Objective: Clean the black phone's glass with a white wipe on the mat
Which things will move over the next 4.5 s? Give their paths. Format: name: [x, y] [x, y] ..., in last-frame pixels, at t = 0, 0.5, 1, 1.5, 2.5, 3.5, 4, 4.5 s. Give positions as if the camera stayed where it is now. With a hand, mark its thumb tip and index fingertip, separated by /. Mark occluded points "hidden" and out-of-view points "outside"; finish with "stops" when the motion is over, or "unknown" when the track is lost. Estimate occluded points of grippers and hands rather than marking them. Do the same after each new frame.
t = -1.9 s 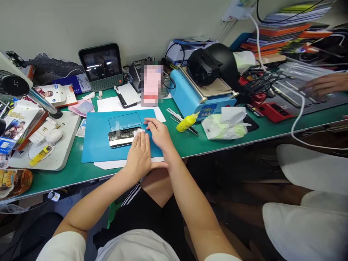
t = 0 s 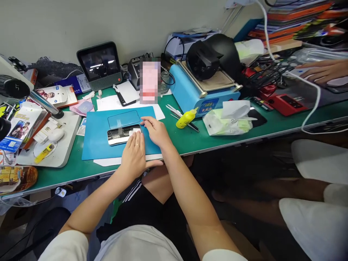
white wipe: [135, 130] [137, 123] [136, 134] [135, 121] [133, 127] [130, 125] [118, 129] [110, 138]
left hand: [162, 158]/[142, 133] [162, 149]/[142, 128] [165, 157]/[143, 131] [163, 151]/[143, 127] [160, 159]/[138, 131] [158, 158]/[137, 130] [141, 154]/[123, 133] [133, 156]/[116, 135]
right hand: [145, 121]/[139, 120] [145, 120]/[139, 119] [146, 120]/[139, 118] [148, 119]/[145, 108] [145, 126]/[135, 122] [144, 127]/[133, 124] stops

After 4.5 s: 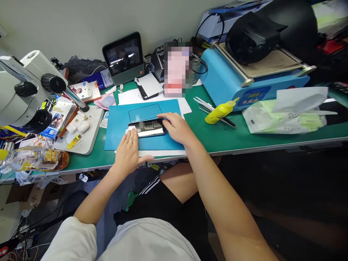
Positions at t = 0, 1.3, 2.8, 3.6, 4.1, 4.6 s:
white wipe: [130, 129] [130, 126] [139, 121] [148, 122] [158, 118] [159, 127]
left hand: [153, 148]/[136, 127] [154, 151]/[136, 128] [164, 148]/[143, 123] [180, 150]/[156, 122] [187, 153]/[164, 124] [186, 156]/[165, 126]

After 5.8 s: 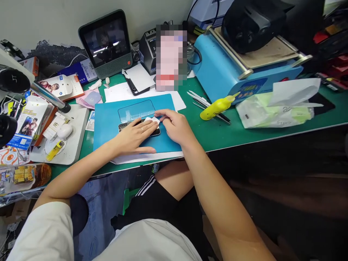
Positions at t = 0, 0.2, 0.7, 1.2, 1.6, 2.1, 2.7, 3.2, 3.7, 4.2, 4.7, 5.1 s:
white wipe: [154, 120] [153, 119] [152, 121] [156, 120] [157, 122] [160, 127] [152, 117] [150, 123] [154, 124] [153, 123] [152, 121] [151, 118]
left hand: [158, 155]/[159, 128] [157, 148]/[158, 128] [156, 144]/[157, 127] [159, 150]/[160, 125] [160, 151]/[162, 128] [159, 154]/[165, 134] [155, 141]/[155, 121] [155, 144]/[154, 130] [150, 137]/[153, 128] [147, 136]/[152, 128] [145, 134]/[153, 126] [145, 134]/[154, 125]
right hand: [164, 120]/[153, 116] [163, 119]/[153, 117] [157, 122]/[151, 118] [161, 118]/[153, 116] stops

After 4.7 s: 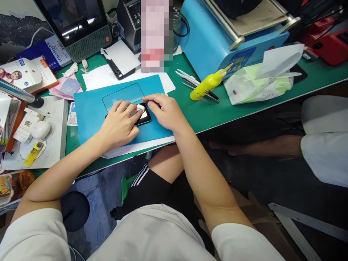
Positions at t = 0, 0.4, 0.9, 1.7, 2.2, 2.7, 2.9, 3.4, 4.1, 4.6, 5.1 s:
white wipe: [140, 108] [138, 105] [148, 111] [142, 109] [143, 109] [144, 109] [145, 110] [145, 111] [142, 110] [138, 104] [138, 107]
left hand: [134, 124]/[142, 114] [133, 123]/[142, 112] [136, 127]/[147, 113] [134, 126]/[144, 113] [139, 131]/[146, 116] [141, 134]/[147, 117] [141, 132]/[146, 115] [138, 128]/[143, 113] [138, 129]/[144, 114] [138, 129]/[144, 111] [140, 129]/[148, 108]

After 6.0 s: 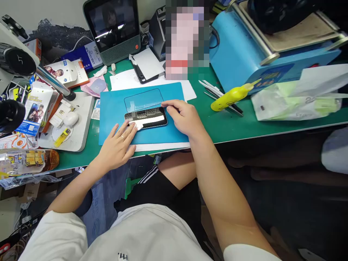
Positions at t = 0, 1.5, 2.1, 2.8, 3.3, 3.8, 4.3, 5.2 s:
white wipe: [138, 125] [167, 120] [133, 118] [165, 110] [155, 125] [132, 113] [132, 115] [133, 121]
left hand: [136, 145]/[139, 127] [169, 144]/[165, 122] [140, 139]/[133, 121] [177, 133]/[162, 112] [166, 152]/[153, 126] [144, 131]/[131, 116] [145, 133]/[132, 116] [146, 143]/[132, 124]

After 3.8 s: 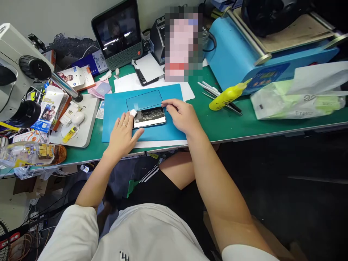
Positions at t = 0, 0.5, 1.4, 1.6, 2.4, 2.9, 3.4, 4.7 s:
white wipe: [133, 112] [132, 114] [133, 119] [135, 123] [167, 117] [166, 110] [162, 110] [130, 116]
left hand: [143, 129]/[132, 115] [144, 130]/[133, 115] [144, 139]/[133, 123] [148, 142]/[135, 125] [178, 137]/[163, 118] [175, 127]/[163, 112] [172, 124]/[160, 109] [138, 131]/[131, 118]

